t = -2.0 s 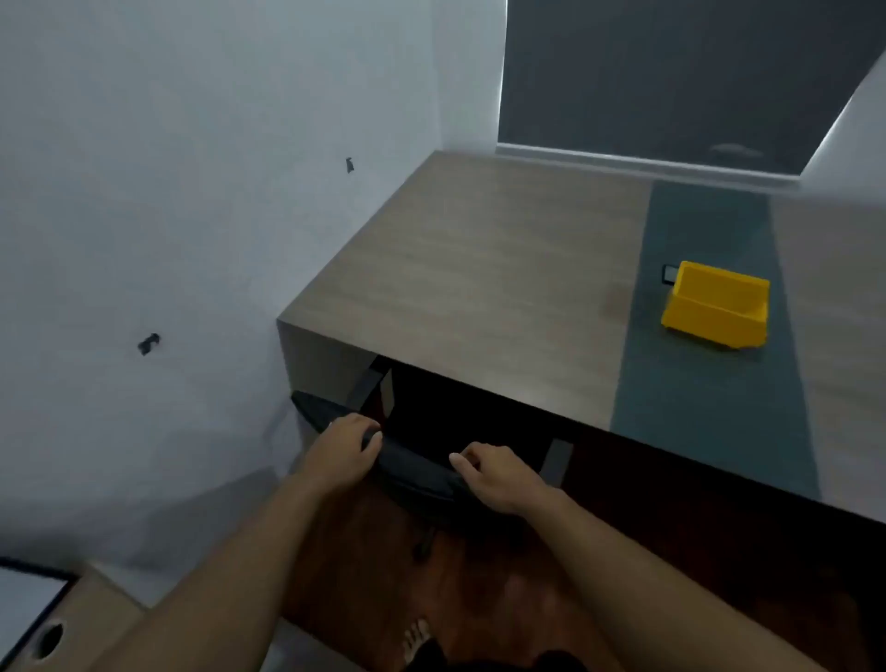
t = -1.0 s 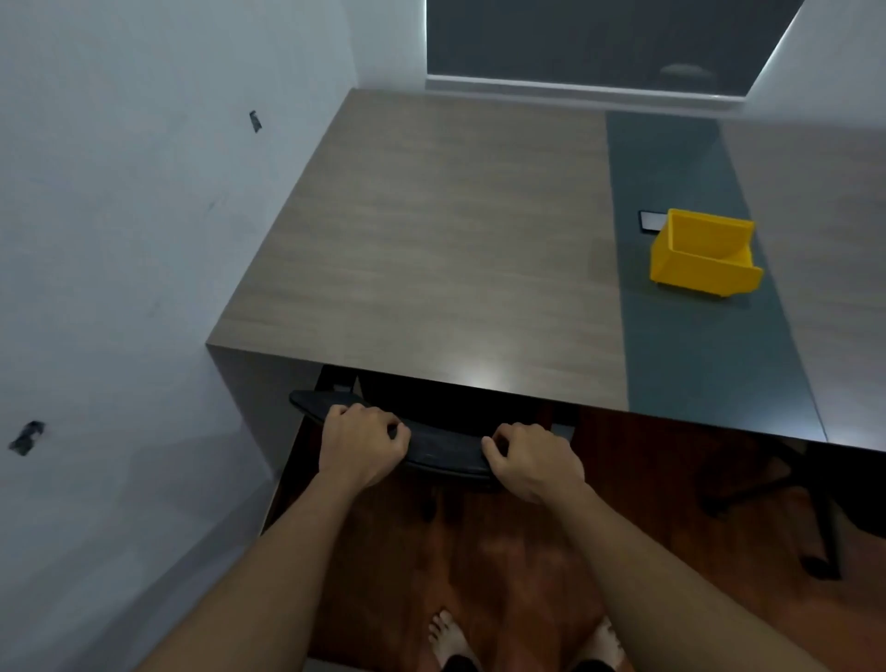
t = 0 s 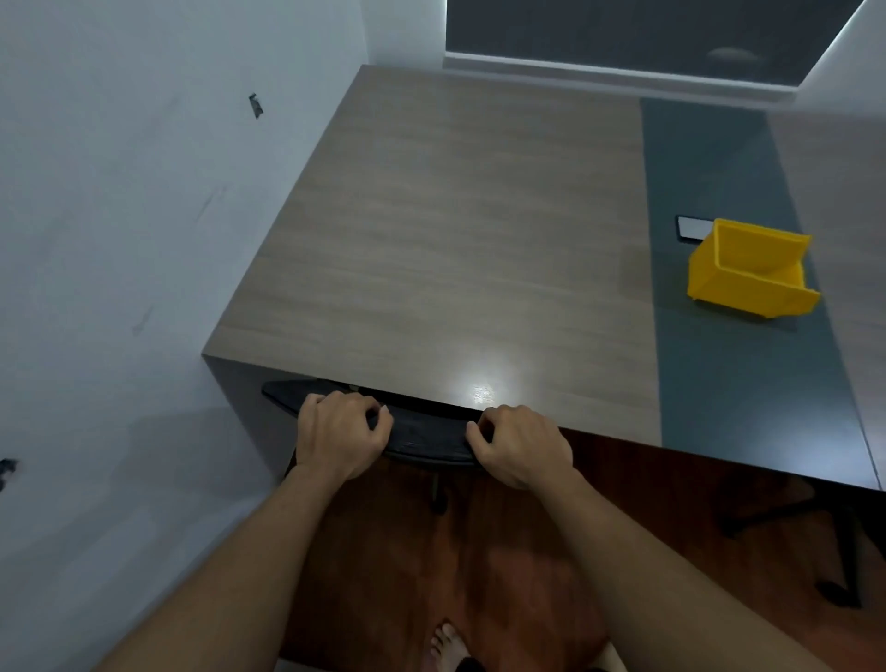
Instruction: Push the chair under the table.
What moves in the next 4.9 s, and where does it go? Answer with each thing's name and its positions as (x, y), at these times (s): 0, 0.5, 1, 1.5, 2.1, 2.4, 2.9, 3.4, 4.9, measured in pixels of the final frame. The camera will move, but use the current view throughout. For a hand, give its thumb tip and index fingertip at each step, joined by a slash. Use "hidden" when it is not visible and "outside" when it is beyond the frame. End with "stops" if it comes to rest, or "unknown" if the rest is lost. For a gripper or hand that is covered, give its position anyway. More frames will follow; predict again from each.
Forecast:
black mesh office chair: (426, 438) (427, 432) (395, 434) stops
left hand: (382, 410)/(372, 424) (383, 414)/(373, 409) (565, 406)/(541, 376) (727, 435)/(693, 406) (706, 419)/(670, 385) (683, 396)/(669, 362) (677, 396)/(665, 360) (678, 395)/(666, 358) (675, 374)/(666, 342)
right hand: (471, 421)/(491, 437) (474, 423)/(491, 418) (697, 436)/(700, 417) (870, 456)/(859, 443) (778, 416)/(781, 392) (760, 403)/(778, 374) (757, 400)/(776, 369) (755, 398)/(775, 368) (754, 376)/(770, 348)

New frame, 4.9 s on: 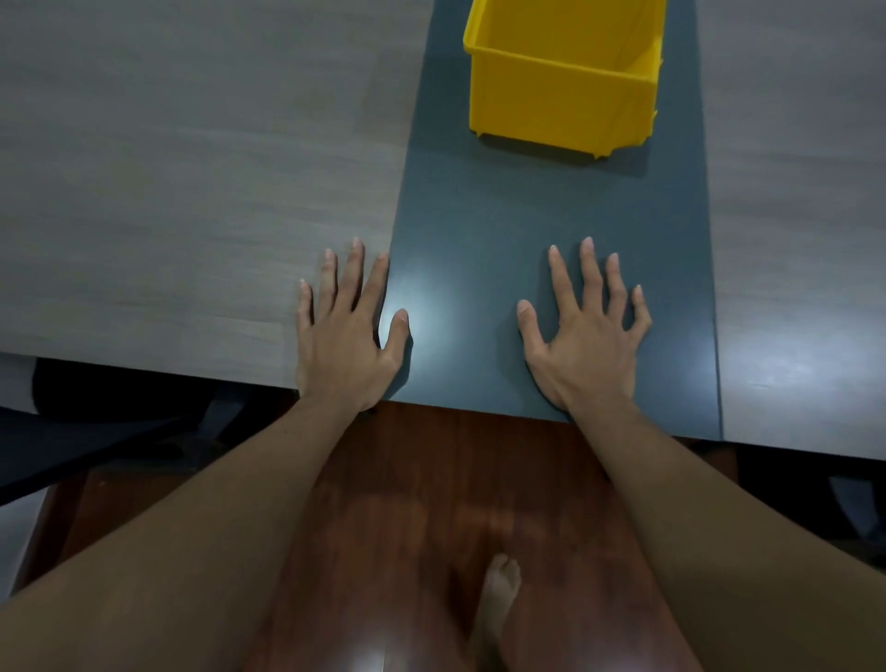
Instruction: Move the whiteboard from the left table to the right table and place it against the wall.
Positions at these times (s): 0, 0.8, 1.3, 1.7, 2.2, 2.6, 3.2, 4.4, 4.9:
left hand: (397, 312)/(374, 253) (397, 314)/(372, 247) (367, 273)/(359, 271) (72, 391)/(139, 340) unknown
right hand: (530, 304)/(566, 249) (532, 303)/(568, 245) (560, 282)/(593, 227) (604, 275)/(622, 188) unknown

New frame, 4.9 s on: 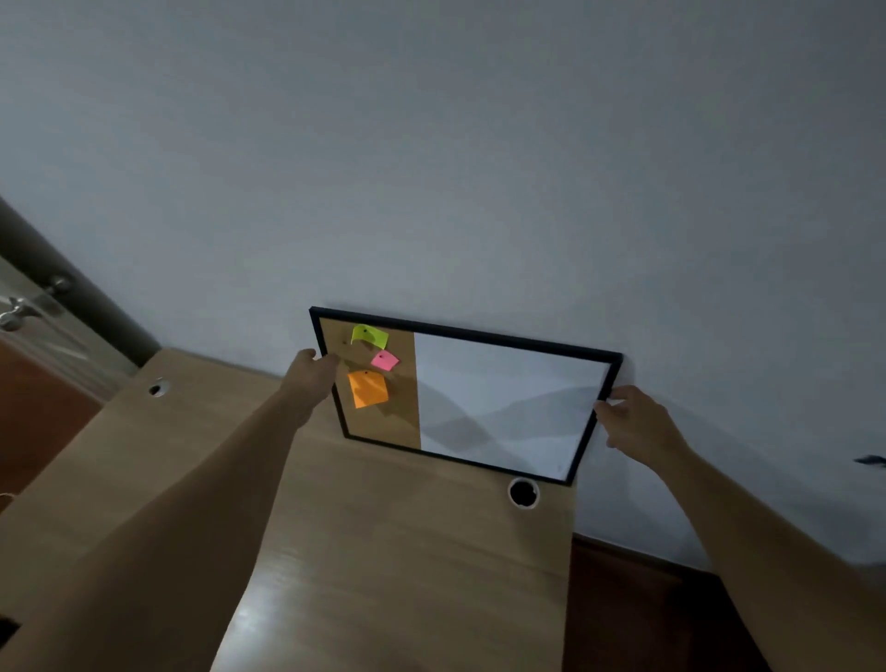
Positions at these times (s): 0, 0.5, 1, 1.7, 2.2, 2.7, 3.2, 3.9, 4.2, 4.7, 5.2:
whiteboard with cork panel and sticky notes: (460, 398) (462, 397) (482, 437) (714, 554) outside outside outside outside outside outside outside
left hand: (333, 354)/(312, 352) (349, 359)/(345, 350) (316, 393)/(320, 399) (514, 462)/(513, 464) (755, 514)/(746, 516) outside outside outside outside outside outside
right hand: (597, 403)/(607, 398) (593, 398)/(596, 410) (657, 496)/(650, 462) outside outside outside outside outside outside outside outside

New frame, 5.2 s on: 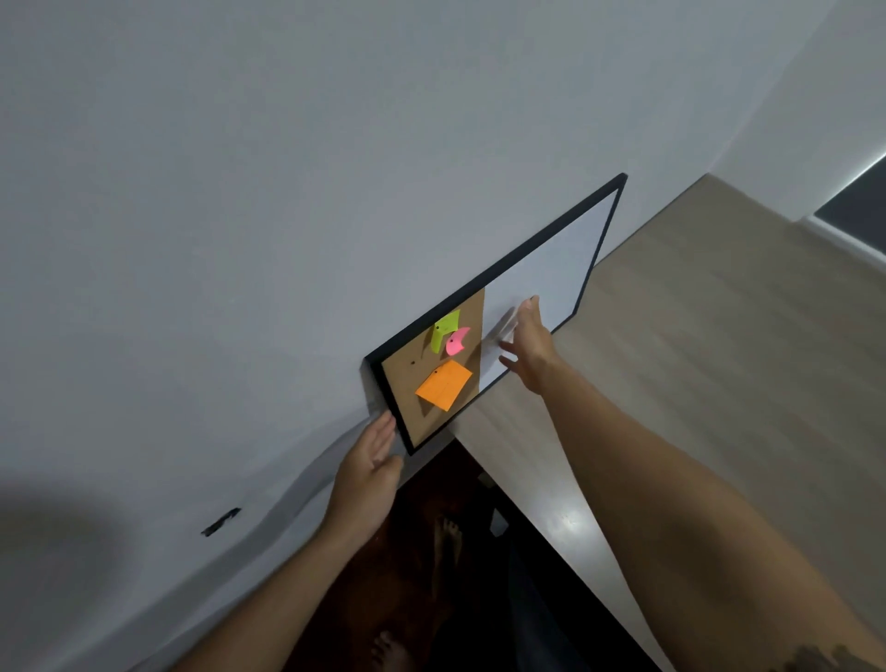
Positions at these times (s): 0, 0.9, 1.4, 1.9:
whiteboard with cork panel and sticky notes: (501, 316) (532, 291) (527, 310) (527, 310)
left hand: (392, 461)/(391, 413) (432, 427)/(421, 376) (404, 498)/(401, 446) (485, 608)/(489, 543)
right hand: (527, 297)/(532, 298) (538, 297)/(533, 304) (544, 361)/(541, 366) (647, 532)/(635, 523)

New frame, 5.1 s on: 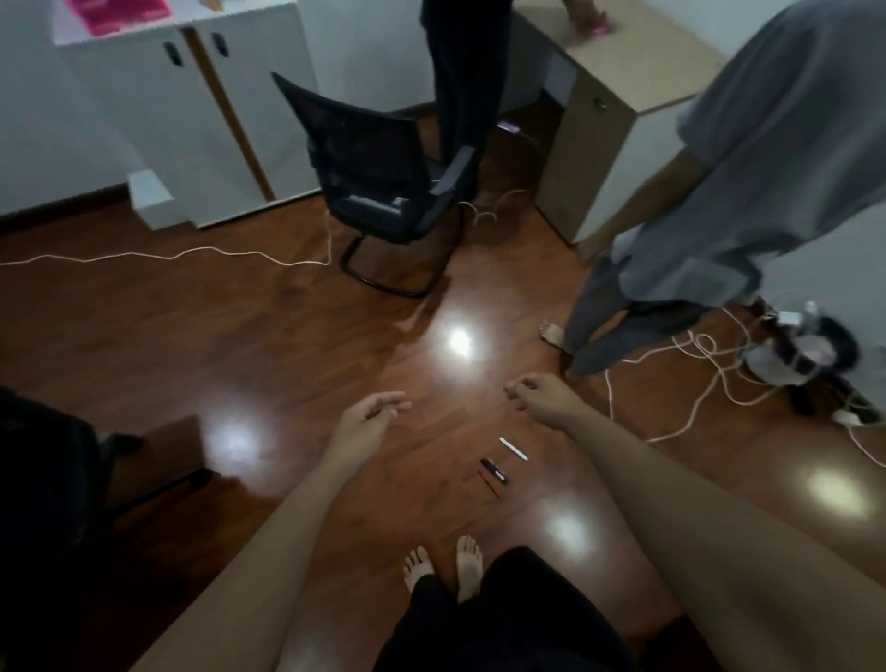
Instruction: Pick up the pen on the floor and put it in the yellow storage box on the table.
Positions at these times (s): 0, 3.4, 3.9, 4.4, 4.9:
red pen: (489, 484) (371, 503) outside outside outside
silver pen: (497, 470) (412, 446) (252, 624) outside outside
left hand: (389, 416)/(402, 404) (379, 535)/(368, 538) outside outside outside
right hand: (510, 389)/(509, 401) (437, 445)/(436, 437) (294, 600)/(290, 594) outside outside

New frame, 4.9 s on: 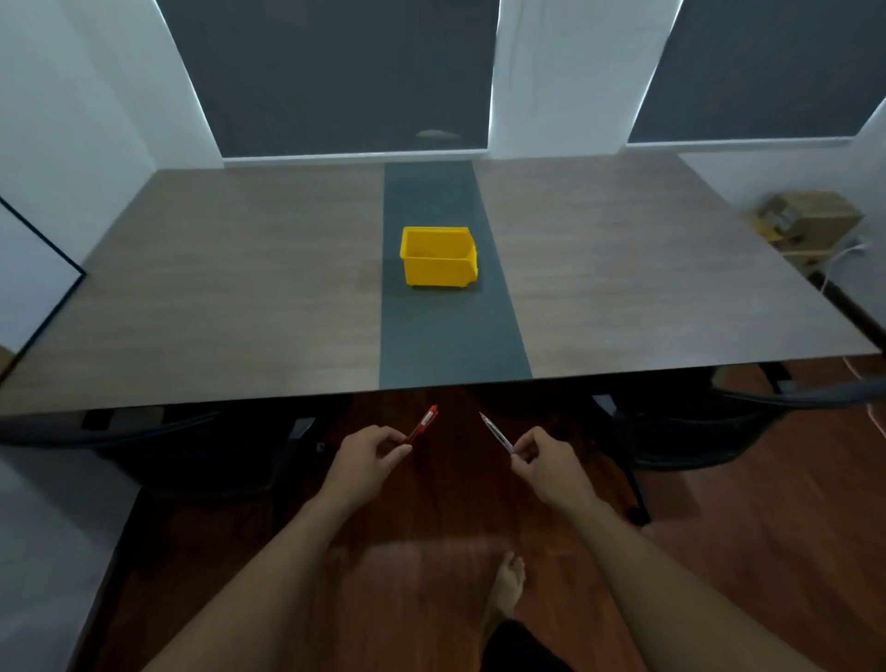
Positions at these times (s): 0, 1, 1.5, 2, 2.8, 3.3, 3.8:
red pen: (421, 425) (429, 276) (430, 228) (431, 234) (436, 231) hidden hidden
silver pen: (497, 432) (498, 280) (468, 247) (448, 258) (440, 251) stops
left hand: (409, 447)/(407, 443) (420, 293)/(422, 292) (419, 237)/(419, 235) (419, 238)/(421, 238) (432, 244)/(431, 240) (451, 304)/(447, 300) (469, 336)/(469, 331)
right hand: (512, 461)/(518, 456) (512, 285)/(517, 283) (477, 241)/(479, 239) (454, 240)/(452, 241) (481, 250)/(480, 251) (511, 304)/(511, 304) (539, 354)/(540, 355)

